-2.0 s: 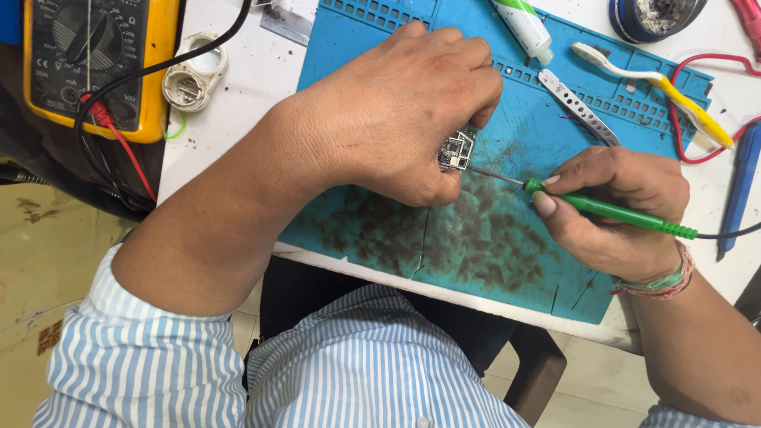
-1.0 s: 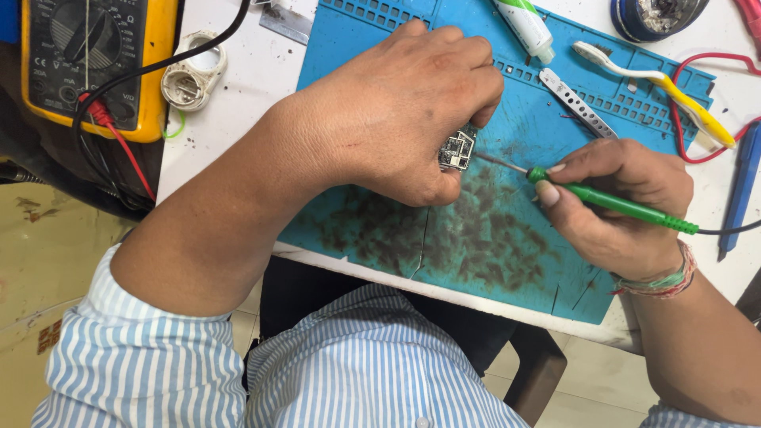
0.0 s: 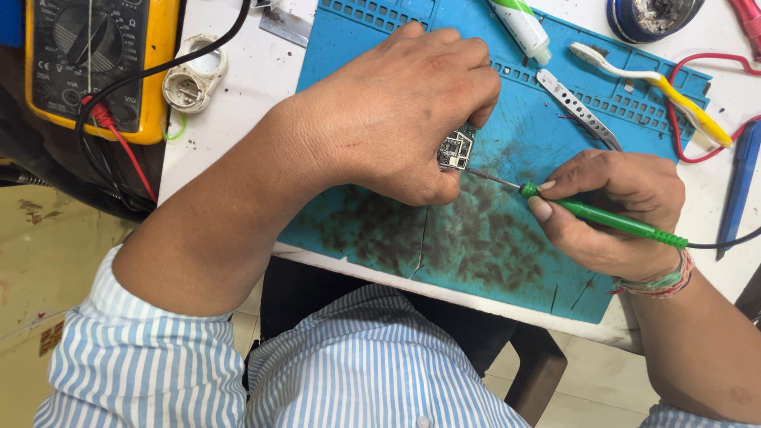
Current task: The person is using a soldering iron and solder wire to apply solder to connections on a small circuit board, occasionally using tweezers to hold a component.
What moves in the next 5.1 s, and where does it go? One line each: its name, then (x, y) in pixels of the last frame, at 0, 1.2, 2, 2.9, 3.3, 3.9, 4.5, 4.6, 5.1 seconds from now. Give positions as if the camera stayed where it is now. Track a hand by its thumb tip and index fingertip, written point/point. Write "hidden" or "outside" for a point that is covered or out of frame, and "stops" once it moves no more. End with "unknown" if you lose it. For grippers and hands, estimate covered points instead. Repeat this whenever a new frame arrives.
green soldering iron: (577, 208) (578, 208) (615, 190) (622, 196) (606, 199) (604, 189) (597, 191) (597, 188) (607, 188)
left hand: (439, 178)/(457, 128) (441, 179)/(458, 128) (450, 176)/(466, 121) (436, 157)/(458, 99) (435, 186)/(454, 116) (437, 186)/(462, 111) stops
right hand: (542, 201)/(555, 189) (545, 201)/(557, 189) (573, 178)/(592, 169) (577, 181)/(596, 177) (569, 185)/(583, 179) (564, 176)/(583, 168) (560, 180)/(576, 168) (559, 180)/(575, 167) (569, 174)/(588, 167)

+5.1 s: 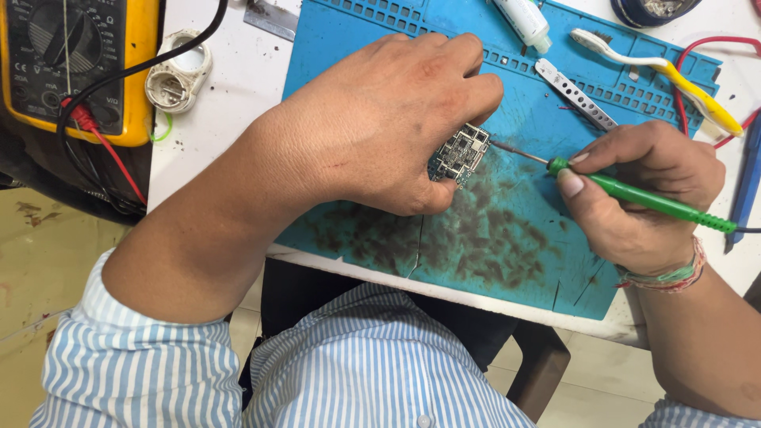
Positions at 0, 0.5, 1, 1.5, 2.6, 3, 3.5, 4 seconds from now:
left hand: (437, 183)/(462, 109) (436, 183)/(463, 107) (438, 184)/(463, 107) (437, 184)/(462, 107) (439, 181)/(464, 107) (438, 184)/(463, 107) (437, 185)/(461, 111) (452, 162)/(456, 108)
right hand: (572, 171)/(591, 164) (567, 173)/(587, 163) (568, 172)/(589, 163) (568, 173)/(589, 163) (569, 178)/(585, 167) (564, 180)/(579, 169) (563, 180)/(577, 172) (582, 154)/(597, 147)

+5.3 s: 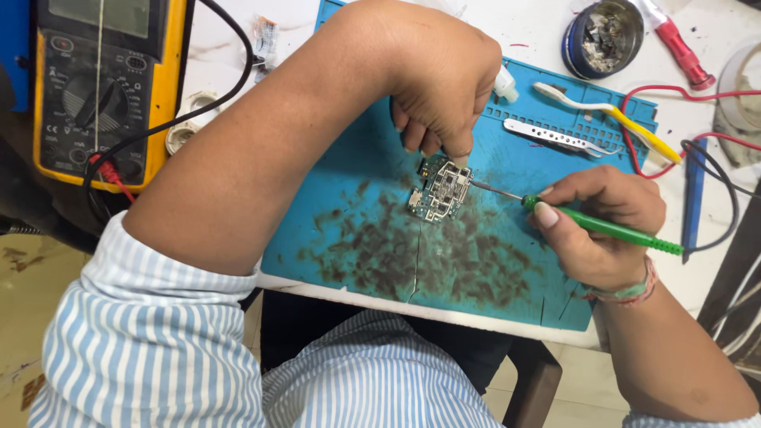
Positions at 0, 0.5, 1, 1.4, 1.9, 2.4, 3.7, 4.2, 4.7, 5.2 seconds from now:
green soldering iron: (575, 218) (590, 235) (588, 232) (588, 232) (586, 233) (587, 236) (590, 230) (591, 235) (589, 235) (582, 229)
left hand: (450, 156)/(436, 144) (463, 162)/(435, 146) (463, 161)/(440, 148) (465, 163)/(442, 148) (465, 163)/(442, 149) (463, 161)/(441, 148) (468, 161)/(444, 148) (467, 160)/(444, 147) (471, 162)/(446, 147) (453, 162)/(450, 146)
right hand: (549, 204)/(556, 198) (549, 216)/(565, 212) (546, 213)/(563, 209) (547, 211)/(565, 208) (547, 213)/(563, 209) (547, 214)/(562, 212) (550, 212)/(564, 209) (550, 214)/(563, 211) (549, 215)/(565, 212) (546, 212)/(560, 204)

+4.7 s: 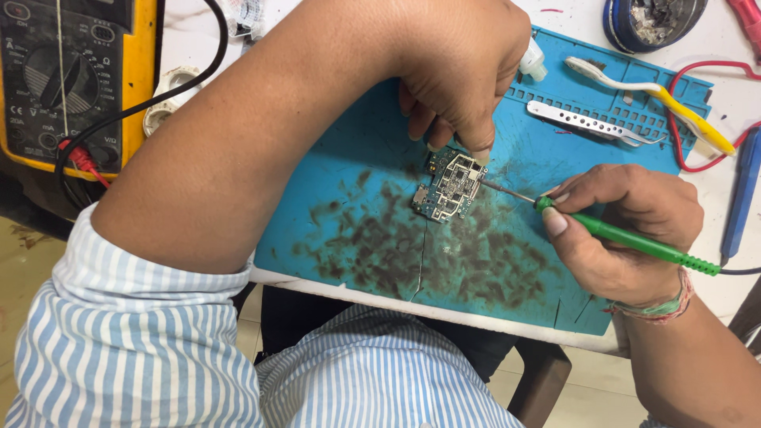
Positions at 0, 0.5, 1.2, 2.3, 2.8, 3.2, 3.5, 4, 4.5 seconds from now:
green soldering iron: (598, 227) (591, 221) (597, 228) (592, 235) (621, 215) (663, 159) (652, 163) (672, 162) (646, 146)
perforated metal tweezers: (590, 122) (590, 122) (590, 122) (590, 122) (590, 122) (590, 122) (585, 133) (605, 133) (625, 133)
white and green tube: (533, 58) (533, 58) (533, 58) (533, 58) (519, 58) (508, 58) (502, 58) stops
left hand: (473, 149)/(447, 134) (454, 150)/(451, 133) (457, 153)/(452, 134) (455, 153)/(449, 138) (498, 94)/(487, 83) unknown
right hand: (555, 207)/(572, 203) (552, 204)/(567, 195) (554, 206)/(571, 204) (550, 213)/(567, 209) (584, 184)/(601, 185) (636, 133)/(652, 130) (615, 137)/(629, 116) (630, 138)/(663, 118) (605, 131)/(619, 116)

